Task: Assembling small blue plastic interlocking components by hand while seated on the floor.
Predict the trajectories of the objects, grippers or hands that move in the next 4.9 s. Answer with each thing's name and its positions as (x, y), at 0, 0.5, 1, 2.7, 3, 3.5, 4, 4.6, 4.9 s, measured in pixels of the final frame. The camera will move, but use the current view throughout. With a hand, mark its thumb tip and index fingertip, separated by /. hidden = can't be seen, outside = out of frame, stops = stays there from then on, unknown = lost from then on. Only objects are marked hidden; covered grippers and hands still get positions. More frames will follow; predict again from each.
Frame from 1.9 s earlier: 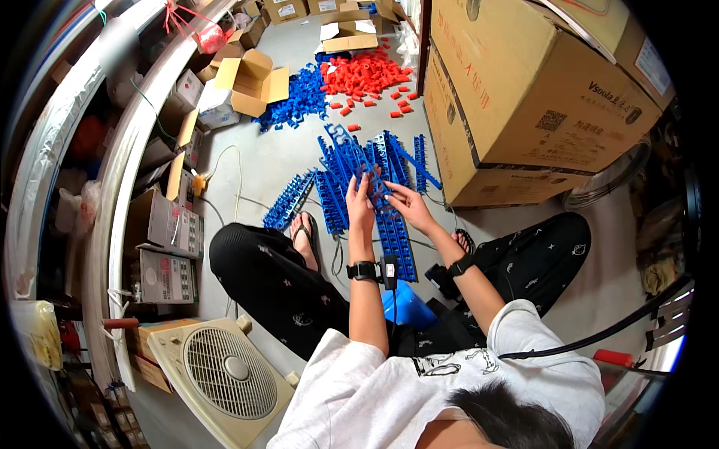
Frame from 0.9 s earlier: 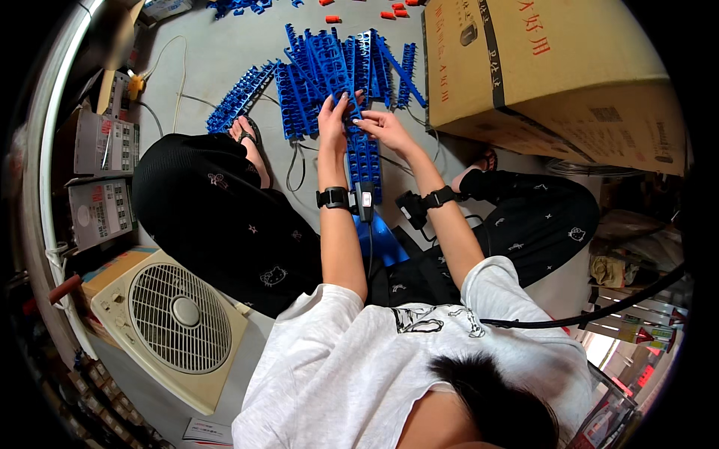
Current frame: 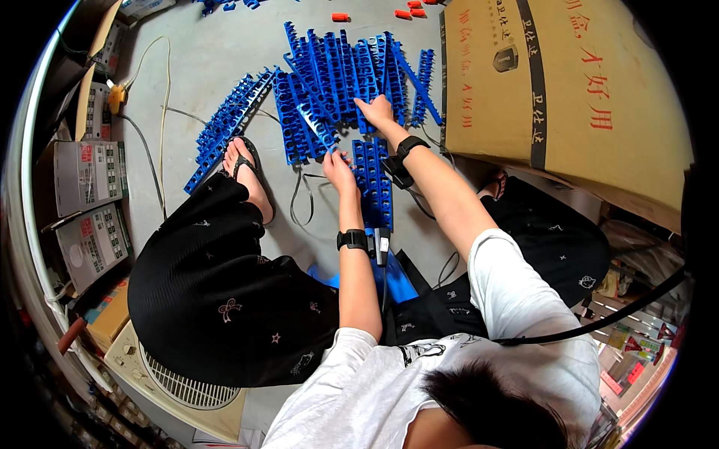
blue plastic strip with holes: (316, 121) (311, 85) stops
blue plastic strip with holes: (366, 73) (374, 80) (365, 141) (359, 133) (378, 151) (399, 172) (390, 174) stops
left hand: (334, 148)/(338, 143) (333, 125)/(317, 119) (331, 116)/(350, 102) (371, 127)/(352, 125) (388, 152)/(373, 146) (361, 176)/(347, 170) (358, 188)/(346, 173) (357, 186)/(344, 174) (366, 183)/(346, 170)
right hand: (354, 98)/(377, 98) (365, 96)/(373, 101) (375, 167)/(383, 168) (373, 169)/(380, 143) (381, 176)/(394, 167) (393, 183)/(404, 182) (390, 179)/(400, 182) (433, 130)/(437, 123) (402, 161)/(418, 151)

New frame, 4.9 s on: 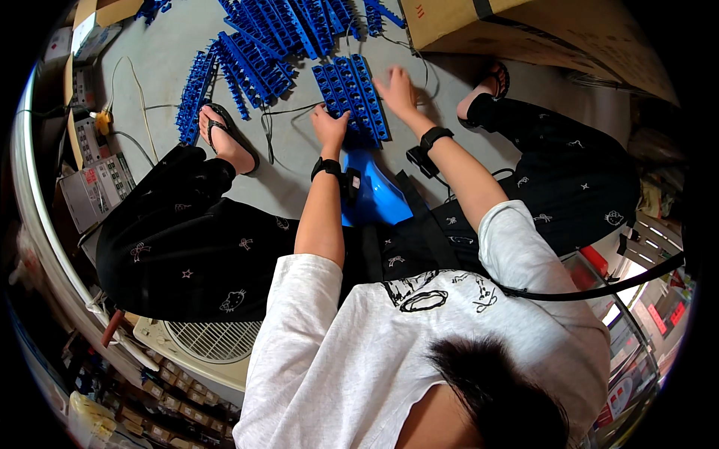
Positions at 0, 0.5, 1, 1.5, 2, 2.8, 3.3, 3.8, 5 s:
blue plastic strip with holes: (386, 12) (386, 12) (386, 12) (386, 12) (380, 4) outside outside outside (246, 79)
left hand: (349, 110)/(325, 102) (336, 105)/(317, 96) (333, 111)/(316, 106) (333, 112)/(314, 106) (336, 108)/(317, 103) (309, 70)/(295, 65) (310, 71)/(298, 66) (316, 68)/(306, 63) (263, 51)/(279, 39)
right hand: (375, 77)/(392, 63) (360, 107)/(364, 93) (356, 82)/(367, 77) (384, 35)/(388, 37) outside (376, 4)/outside (361, 1)/(373, 2) outside (287, 61)/(290, 73)

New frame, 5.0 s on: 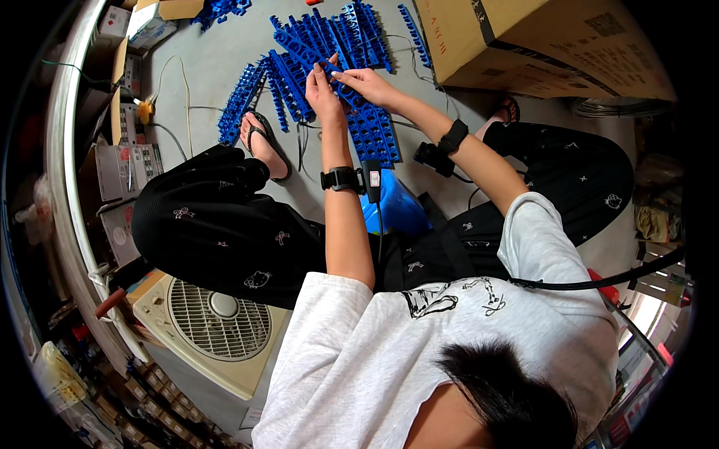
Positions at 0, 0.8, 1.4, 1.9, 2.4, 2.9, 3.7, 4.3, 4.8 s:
blue plastic strip with holes: (317, 65) (328, 80) (359, 110) (402, 118) (399, 126) (399, 126) (398, 120) (396, 124) (397, 127)
left hand: (317, 63)/(330, 57) (333, 68)/(338, 68) (367, 106)/(365, 104) (391, 117)/(387, 117) (362, 131)/(347, 128) (362, 134)/(347, 128) (356, 131)/(346, 126) (354, 130)/(348, 131) (342, 114)/(337, 113)
right hand: (336, 74)/(335, 87) (345, 79)/(343, 95) (370, 133)/(382, 121) (397, 134)/(409, 132) (397, 136)/(407, 127) (395, 125)/(401, 111) (409, 177)/(412, 170) (398, 126)/(403, 122) (416, 43)/(429, 33)

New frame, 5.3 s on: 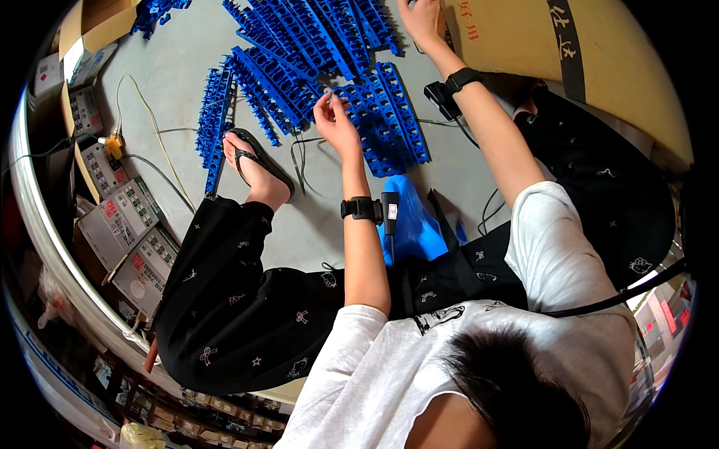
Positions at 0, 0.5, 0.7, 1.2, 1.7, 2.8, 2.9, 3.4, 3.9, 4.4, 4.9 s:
blue plastic strip with holes: (442, 2) (428, 2) (394, 28) (360, 130) (365, 140) (352, 184) (352, 187) (343, 194) (354, 191) (371, 160) (361, 145)
blue plastic strip with pegs: (383, 27) (383, 27) (383, 27) (383, 27) (418, 16) (490, 163) stops
left hand: (337, 93)/(334, 88) (352, 83)/(349, 77) (333, 72)/(345, 62) (320, 96)/(334, 89) (331, 90)/(344, 86) (296, 91)/(310, 78) (298, 91)/(313, 79) (286, 102)/(295, 79) (312, 90)/(312, 86) (362, 117)/(360, 119) (357, 119)/(352, 119)
right hand: outside (414, 16)/outside (383, 34)/(387, 24) (402, 30)/(420, 21) (409, 8)/(414, 11) (370, 117)/(364, 102) (371, 122)/(358, 102) (371, 133)/(354, 110) (358, 157)/(364, 126) (367, 161)/(382, 146) (364, 161)/(374, 144)

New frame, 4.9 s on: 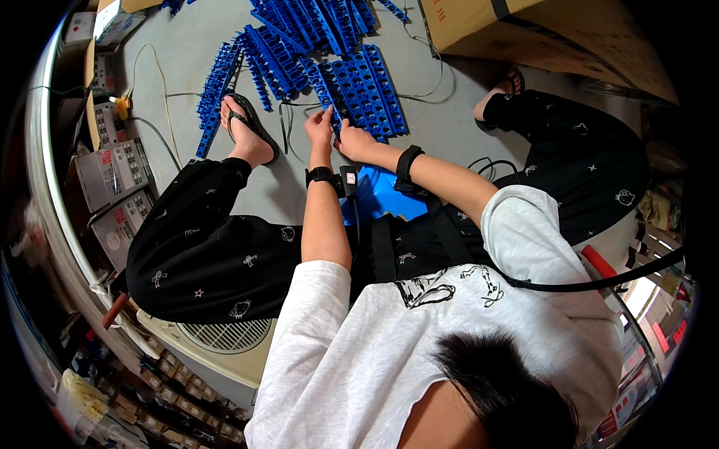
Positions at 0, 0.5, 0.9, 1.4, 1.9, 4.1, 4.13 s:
blue plastic strip with holes: (325, 97) (315, 101) (316, 109) (322, 108) (329, 103) stops
left hand: (332, 103)/(328, 106) (322, 107)/(318, 110) (319, 112)/(312, 113) (328, 110)/(319, 110) (337, 108)/(322, 109) (333, 109)/(323, 102) (334, 108)/(323, 101)
right hand: (337, 141)/(346, 126) (331, 142)/(343, 127) (346, 138)/(343, 123) (355, 133)/(355, 120) (364, 126)/(366, 112) (386, 103)/(396, 89) (387, 103)/(397, 89)

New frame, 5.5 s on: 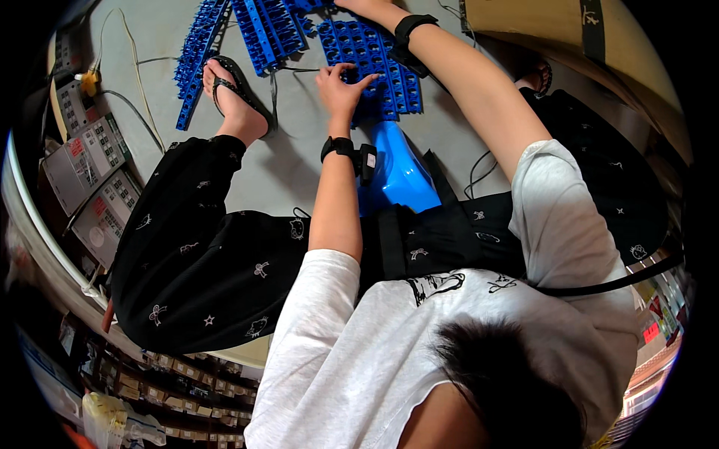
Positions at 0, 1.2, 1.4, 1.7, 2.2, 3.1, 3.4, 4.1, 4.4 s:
blue plastic strip with holes: (315, 6) outside outside outside outside (346, 43) (346, 45) (340, 56) (338, 57)
left hand: (375, 73)/(354, 65) (315, 11)/(323, 13) outside outside outside (346, 43)/(355, 39) (348, 50)/(352, 49) (338, 66)/(329, 67) (339, 66)/(337, 68)
right hand: outside outside outside/(371, 3) (360, 34)/(363, 31) (339, 28)/(349, 33) (358, 77)/(372, 50) (357, 76)/(369, 62) (347, 78)/(362, 68) (343, 78)/(358, 66)

